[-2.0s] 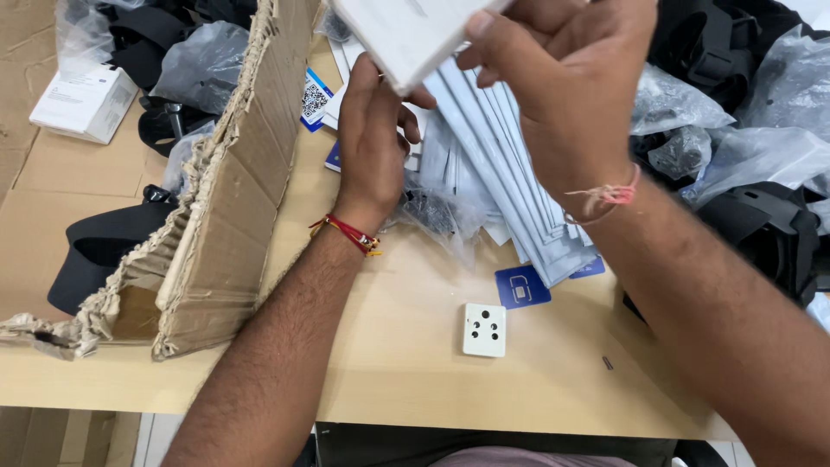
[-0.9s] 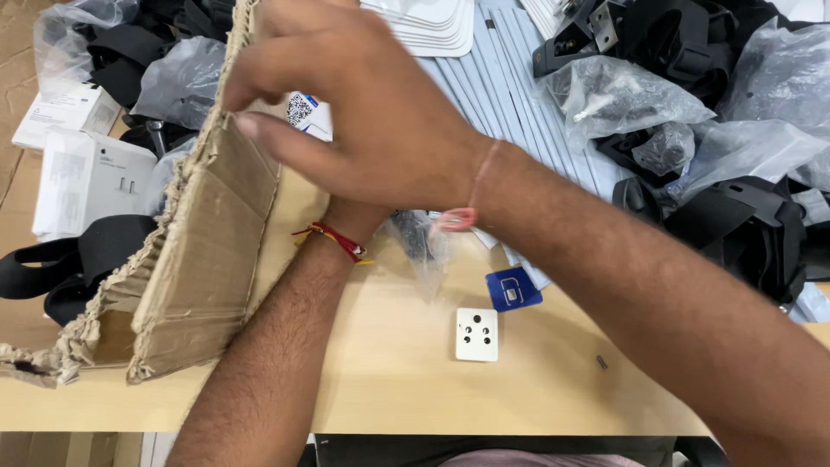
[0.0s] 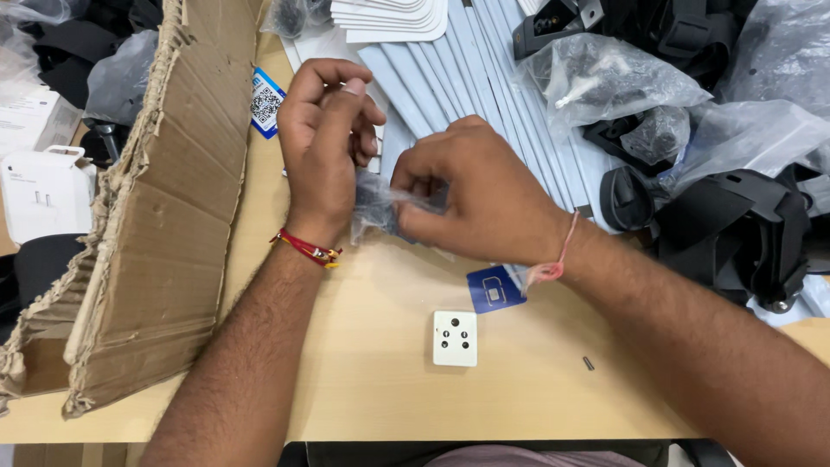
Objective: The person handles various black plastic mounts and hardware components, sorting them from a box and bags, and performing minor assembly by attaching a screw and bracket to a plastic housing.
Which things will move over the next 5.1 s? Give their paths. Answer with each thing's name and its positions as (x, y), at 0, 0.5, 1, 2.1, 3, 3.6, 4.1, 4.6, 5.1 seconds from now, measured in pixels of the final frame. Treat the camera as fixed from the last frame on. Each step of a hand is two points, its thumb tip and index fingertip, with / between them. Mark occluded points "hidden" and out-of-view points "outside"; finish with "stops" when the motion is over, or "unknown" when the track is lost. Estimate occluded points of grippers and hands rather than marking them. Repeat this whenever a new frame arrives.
clear bag with black mount: (383, 208) (417, 99) (405, 68) (428, 110) (391, 113) (404, 107) (413, 112) (403, 106) (417, 108)
left hand: (353, 89)/(364, 83) (399, 93)/(412, 79) (389, 101)/(377, 60) (380, 85)/(382, 65) (377, 94)/(373, 65) (404, 101)/(402, 59) (419, 125)/(394, 77) (410, 117)/(379, 96) (435, 137)/(406, 99)
right hand: (403, 215)/(409, 203) (442, 105)/(437, 84) (456, 104)/(478, 33) (482, 65)/(509, 60) (425, 134)/(405, 114) (418, 129)/(440, 78) (425, 132)/(456, 123) (419, 128)/(422, 108) (427, 109)/(436, 57)

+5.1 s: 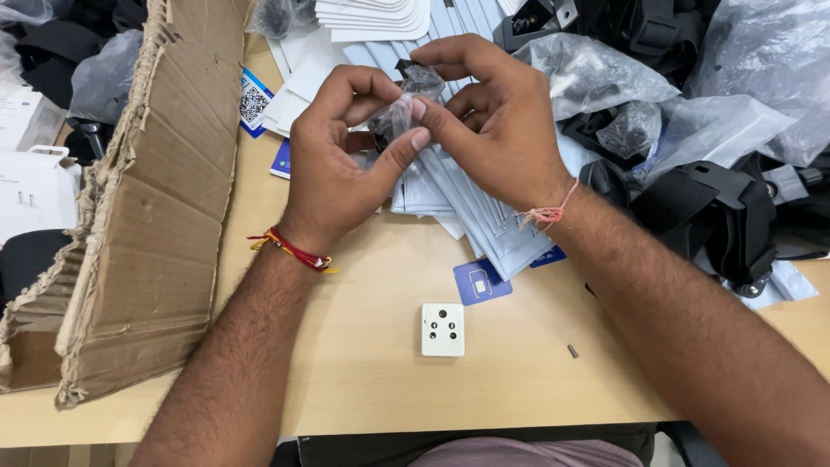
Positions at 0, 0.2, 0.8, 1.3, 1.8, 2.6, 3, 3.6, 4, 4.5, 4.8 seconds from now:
clear bag with black mount: (405, 106) (414, 97) (395, 108) (406, 79) (21, 81) (73, 117) stops
white plug adapter: (442, 330) (442, 330) (442, 330) (442, 330) (442, 330) (442, 330) (442, 330) (413, 281) (429, 82) (411, 96) (412, 94)
left hand: (423, 136)/(393, 98) (395, 107)/(388, 102) (406, 115)/(375, 77) (306, 74)/(334, 48) (387, 137)/(358, 87) (397, 123)/(371, 75) (390, 109)/(382, 95) (388, 106)/(381, 97) (378, 89)/(382, 80) (415, 120)/(393, 84) (402, 107)/(392, 85)
right hand: (414, 108)/(422, 56) (417, 110)/(430, 60) (412, 134)/(405, 70) (438, 97)/(440, 28) (142, 121)/(46, 24) (204, 103)/(219, 90) (431, 333)/(400, 302) (448, 302)/(387, 272) (446, 112)/(416, 35) (427, 134)/(408, 61) (430, 104)/(416, 50)

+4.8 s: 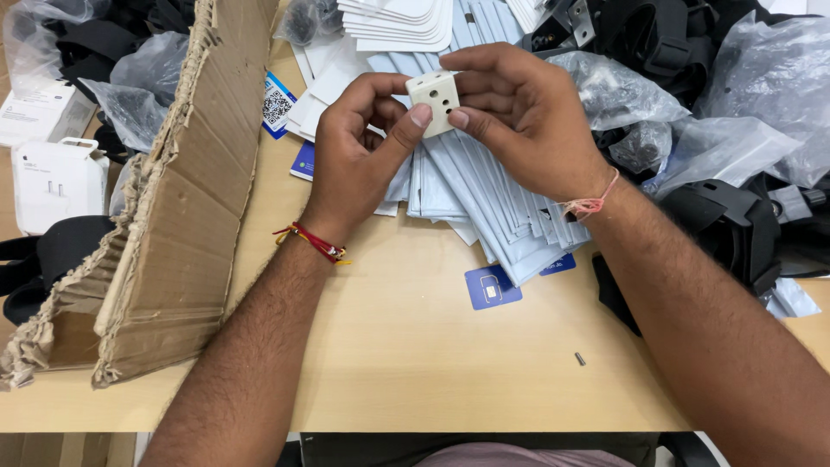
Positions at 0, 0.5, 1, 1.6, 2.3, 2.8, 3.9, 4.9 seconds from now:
white plug adapter: (433, 102) (441, 91) (430, 51) (139, 140) stops
black phone clamp: (543, 38) (543, 38) (543, 38) (543, 38) (543, 38) (518, 39) (402, 100) (393, 119)
bent metal bracket: (580, 22) (580, 22) (580, 22) (580, 22) hidden hidden hidden (473, 64)
black padded head strap: hidden hidden (660, 34) (660, 34) (660, 34) (660, 34) (553, 42) hidden
left hand: (425, 114)/(416, 93) (433, 124)/(425, 117) (435, 155)/(438, 122) (437, 155)/(432, 137) (425, 152)/(420, 120) (431, 147)/(419, 113) (425, 125)/(407, 103) (411, 135)/(403, 87)
right hand: (453, 113)/(443, 61) (453, 122)/(447, 52) (436, 101)/(438, 16) (195, 123)/(150, 119) (515, 78)/(521, 21) (518, 49)/(525, 14) (444, 100)/(426, 61) (492, 28)/(479, 16)

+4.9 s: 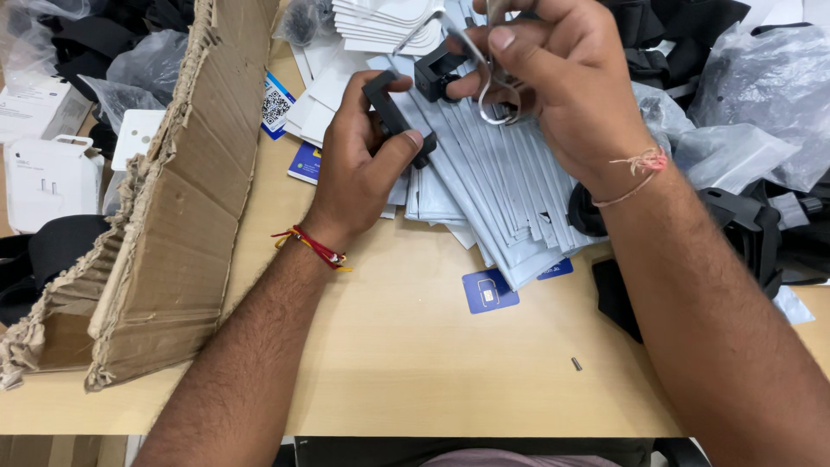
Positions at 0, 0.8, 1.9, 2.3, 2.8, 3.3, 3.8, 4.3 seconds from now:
black phone clamp: (397, 119) (376, 130) (369, 119) (374, 126) (370, 129) (340, 109) (371, 122) (348, 115)
bent metal bracket: (477, 65) (439, 83) (464, 115) (463, 118) (459, 120) (412, 131) (435, 96) (393, 82)
left hand: (413, 136)/(405, 87) (411, 95)/(414, 115) (390, 85)/(403, 96) (405, 98)/(409, 108) (404, 100)/(403, 113) (356, 65)/(379, 75) (409, 104)/(413, 89) (379, 84)/(377, 80)
right hand: (495, 30)/(482, 17) (437, 121)/(439, 44) (480, 54)/(455, 82) (472, 71)/(444, 98) (467, 74)/(438, 96) (423, 158)/(394, 70) (446, 108)/(477, 50) (418, 135)/(423, 67)

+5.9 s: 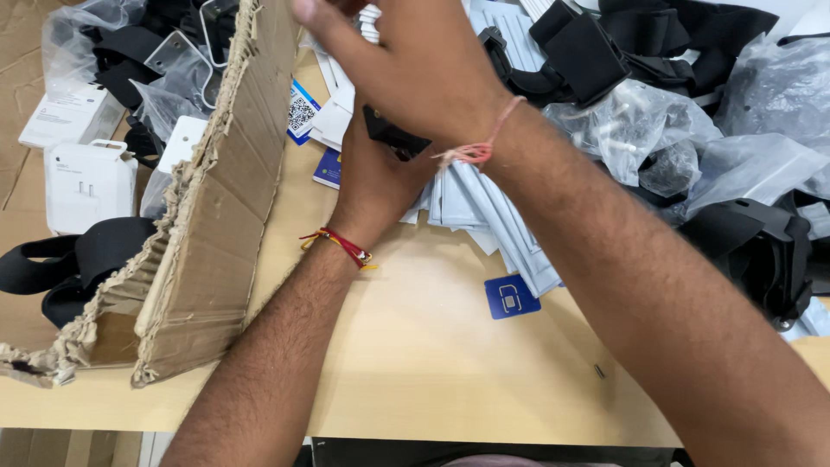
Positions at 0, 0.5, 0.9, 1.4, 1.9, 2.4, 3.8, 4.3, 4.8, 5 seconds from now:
black phone clamp: (393, 132) (421, 120) (418, 120) (410, 118) (417, 110) (428, 126) (419, 125) (419, 128) (435, 112) (437, 105)
black phone clamp: (495, 54) (495, 54) (470, 106) (504, 56) (460, 92) (453, 96) (444, 105) (442, 114) (449, 96) (452, 87)
left hand: (449, 143)/(410, 105) (406, 93)/(437, 115) (417, 97)/(437, 105) (386, 93)/(425, 85) (415, 99)/(433, 82) (425, 104)/(440, 90) (434, 113)/(423, 103) (401, 98)/(421, 84) (404, 94)/(418, 107) (409, 99)/(413, 91)

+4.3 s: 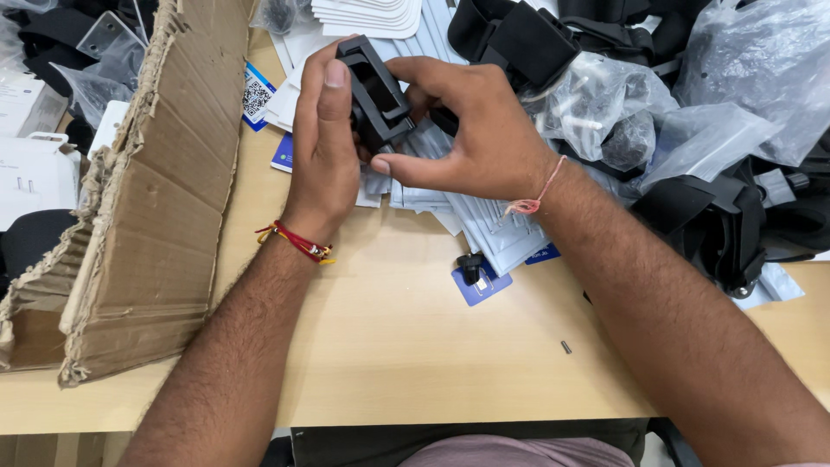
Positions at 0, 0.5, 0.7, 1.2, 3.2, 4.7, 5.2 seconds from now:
black phone clamp: (363, 104) (378, 84) (380, 77) (376, 83) (62, 137) stops
black phone clamp: (380, 86) (387, 64) (390, 54) (384, 54) (51, 91) stops
black thumb screw: (469, 267) (469, 267) (469, 267) (469, 267) (469, 267) (470, 99) (459, 66)
black oval plastic cap: hidden hidden hidden hidden (516, 209) (516, 209) (441, 119)
left hand: (337, 70)/(365, 55) (340, 66)/(365, 82) (346, 71)/(357, 64) (340, 79)/(344, 27) (403, 135)/(397, 131) (509, 251)/(510, 179) (414, 123)/(414, 131)
right hand: (385, 167)/(389, 66) (419, 101)/(390, 67) (414, 86)/(400, 47) (406, 110)/(409, 47) (230, 59)/(221, 40) (461, 128)/(445, 87) (452, 72)/(452, 38)

